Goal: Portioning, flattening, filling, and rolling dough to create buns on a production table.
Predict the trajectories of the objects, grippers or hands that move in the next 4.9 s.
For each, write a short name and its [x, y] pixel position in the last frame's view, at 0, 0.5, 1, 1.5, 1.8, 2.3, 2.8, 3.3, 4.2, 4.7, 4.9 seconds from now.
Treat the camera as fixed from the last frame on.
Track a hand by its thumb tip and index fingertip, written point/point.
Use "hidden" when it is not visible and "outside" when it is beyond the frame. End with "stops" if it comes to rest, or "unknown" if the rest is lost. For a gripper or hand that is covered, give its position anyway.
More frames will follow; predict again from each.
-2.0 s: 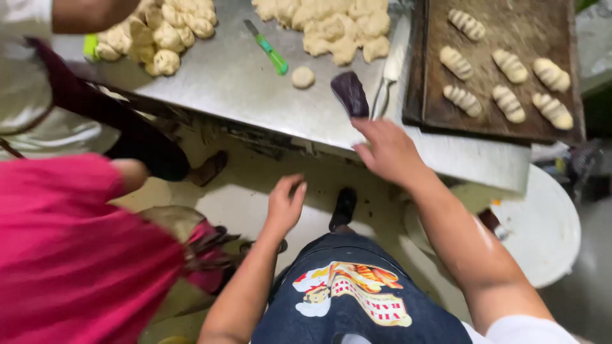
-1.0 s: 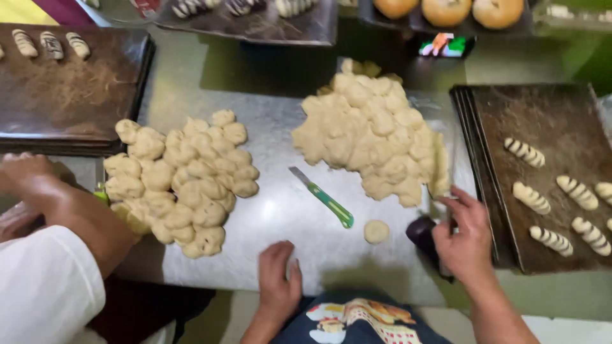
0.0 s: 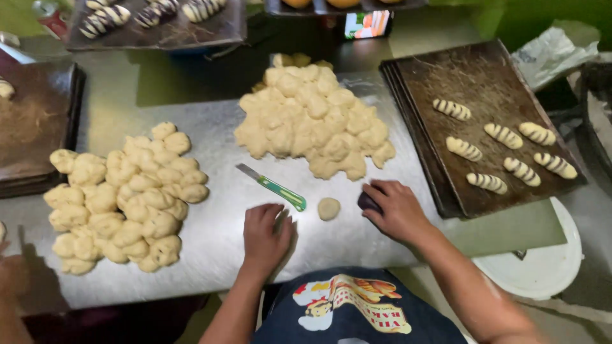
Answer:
green-handled knife: [274, 187] [274, 187] [274, 187] [259, 214] [256, 192] [351, 157] [382, 89] stops
purple filling lump: [371, 202] [399, 236] [433, 244] [371, 220] [375, 219] [376, 216] [371, 217] [372, 212] [376, 211] [383, 213] [383, 213]
small dough ball: [329, 208] [337, 219] [410, 177] stops
left hand: [287, 217]/[283, 206] [343, 231]/[338, 209] [391, 203]/[385, 172] [287, 225]/[269, 217] [288, 215]/[276, 207] [367, 169]/[357, 148] [380, 89]/[373, 71] [298, 81]/[295, 80] [357, 283]/[331, 249] [290, 234]/[285, 213] [321, 251]/[308, 228]
right hand: [366, 213]/[363, 188] [398, 253]/[397, 229] [419, 253]/[438, 231] [359, 227]/[371, 201] [362, 237]/[375, 204] [368, 234]/[377, 201] [362, 231]/[386, 199] [370, 233]/[377, 199] [393, 226]/[401, 214] [338, 257]/[331, 244] [325, 252]/[324, 237]

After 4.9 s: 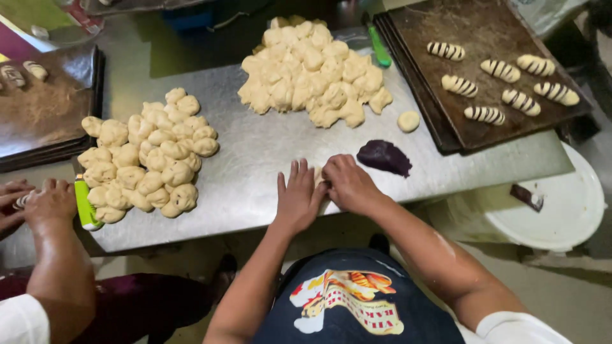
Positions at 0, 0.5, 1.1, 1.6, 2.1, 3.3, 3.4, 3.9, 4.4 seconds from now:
purple filling lump: [384, 157] [384, 157] [384, 157] [384, 157] [372, 153] stops
small dough ball: [319, 179] [330, 197] [322, 180] [321, 183] [252, 141] [259, 145] stops
small dough ball: hidden hidden hidden hidden hidden [298, 33] [289, 50] [322, 181] [321, 183]
left hand: [325, 185]/[313, 170] [325, 199]/[326, 188] [321, 190]/[315, 171] [312, 176]/[302, 168] [273, 147]/[257, 132] [290, 29]/[294, 22] [287, 44]/[300, 34] [360, 203]/[339, 177] [308, 196]/[310, 165]
right hand: [330, 192]/[328, 176] [334, 195]/[332, 186] [322, 179]/[330, 168] [346, 174]/[343, 164] [382, 173]/[381, 137] [390, 167]/[397, 141] [392, 165]/[398, 142] [402, 164]/[400, 156] [324, 186]/[322, 179]

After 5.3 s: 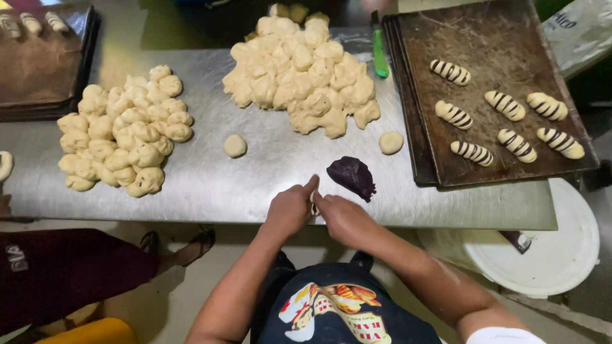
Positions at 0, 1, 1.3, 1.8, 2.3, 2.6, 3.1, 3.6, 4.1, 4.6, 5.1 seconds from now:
purple filling lump: [351, 177] [344, 169] [338, 171] [341, 172] [343, 174] [342, 172] [345, 169] [346, 171] [342, 168] stops
small dough ball: [314, 203] [307, 200] [315, 215] [271, 187] [228, 160] stops
small dough ball: hidden hidden hidden hidden hidden hidden [288, 196] [295, 183] [290, 199] [306, 202] [301, 191]
left hand: [310, 202]/[316, 177] [300, 193]/[304, 177] [313, 223]/[318, 211] [260, 160]/[242, 139] [305, 61]/[307, 58] [297, 41]/[292, 38] [286, 199]/[291, 187] [302, 215]/[303, 203] [267, 206]/[281, 196] [292, 220]/[295, 187] [291, 205]/[291, 180]
right hand: [322, 213]/[317, 206] [328, 207]/[321, 206] [332, 188]/[334, 154] [334, 188]/[336, 159] [338, 190]/[357, 161] [340, 187]/[359, 166] [355, 182]/[358, 172] [358, 200]/[364, 200] [284, 209]/[289, 181] [303, 199]/[309, 191] [298, 188]/[306, 171]

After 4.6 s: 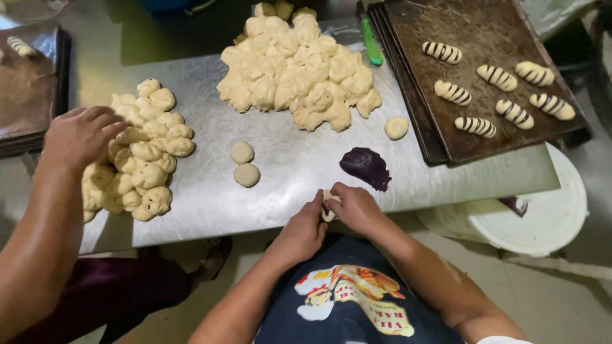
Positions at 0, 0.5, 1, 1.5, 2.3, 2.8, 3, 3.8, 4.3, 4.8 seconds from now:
small dough ball: [329, 204] [321, 194] [326, 198] [301, 182] [261, 157] stops
small dough ball: hidden hidden hidden hidden hidden [378, 64] [321, 155] [320, 191] [322, 203] [327, 201]
left hand: [324, 225]/[320, 191] [318, 210]/[312, 184] [318, 199]/[323, 195] [293, 187]/[295, 165] [291, 26]/outside [368, 63]/[383, 52] [323, 159]/[324, 148] [303, 186]/[306, 171] [310, 214]/[322, 202] [324, 205]/[320, 190]
right hand: [329, 202]/[331, 193] [321, 192]/[325, 173] [335, 195]/[338, 195] [364, 188]/[363, 154] [364, 174]/[376, 148] [369, 177]/[378, 149] [370, 174]/[376, 150] [359, 197]/[363, 188] [325, 214]/[318, 193] [335, 205]/[330, 192]

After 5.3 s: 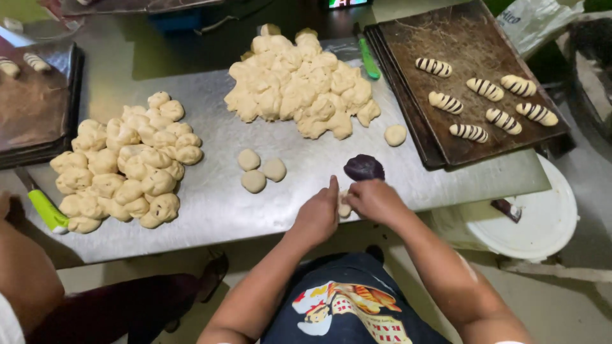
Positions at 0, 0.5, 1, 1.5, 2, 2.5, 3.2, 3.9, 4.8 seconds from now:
purple filling lump: [364, 168] [364, 168] [351, 169] [360, 176] [360, 167] [368, 169] [375, 168] stops
small dough ball: [343, 204] [344, 207] [351, 211] [302, 176] [255, 142] stops
small dough ball: hidden hidden hidden hidden hidden [335, 29] [325, 194] [325, 210] [327, 208]
left hand: [334, 206]/[334, 177] [339, 208]/[341, 206] [348, 216]/[349, 204] [287, 145]/[271, 145] [281, 30]/[278, 21] [334, 24]/[332, 15] [349, 201]/[336, 201] [316, 214]/[311, 182] [330, 222]/[318, 193]
right hand: [349, 198]/[352, 197] [348, 209]/[351, 209] [347, 183]/[341, 163] [354, 186]/[348, 169] [351, 178]/[356, 154] [365, 183]/[364, 156] [394, 189]/[398, 190] [330, 218]/[331, 203] [329, 198]/[333, 187]

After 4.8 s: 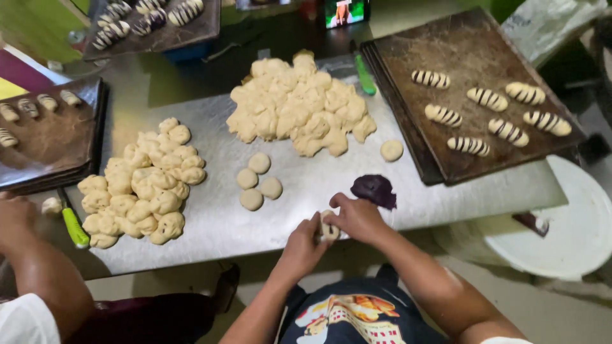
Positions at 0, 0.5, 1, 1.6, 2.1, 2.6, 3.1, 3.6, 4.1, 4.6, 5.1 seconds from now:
purple filling lump: [374, 190] [374, 190] [358, 185] [377, 194] [361, 177] [359, 174] [359, 168] [354, 171] [362, 173] [362, 175] [353, 182]
small dough ball: [329, 226] [332, 221] [336, 224] [232, 169] [228, 176] stops
small dough ball: hidden hidden hidden hidden hidden hidden hidden hidden [317, 150] [314, 203] [313, 209]
left hand: [329, 242]/[318, 213] [318, 225]/[325, 220] [336, 220]/[334, 208] [243, 154]/[231, 154] [281, 70]/[291, 62] [260, 75]/[266, 62] [318, 54]/[312, 56] [328, 54]/[333, 47] [321, 158]/[314, 149] [341, 232]/[330, 208] [301, 221]/[308, 198]
right hand: [327, 219]/[333, 207] [335, 223]/[338, 227] [349, 200]/[346, 181] [370, 202]/[367, 185] [360, 195]/[373, 162] [356, 191]/[370, 160] [357, 184]/[373, 155] [355, 188]/[366, 162] [364, 199]/[378, 161] [376, 194]/[383, 190] [310, 223]/[315, 206]

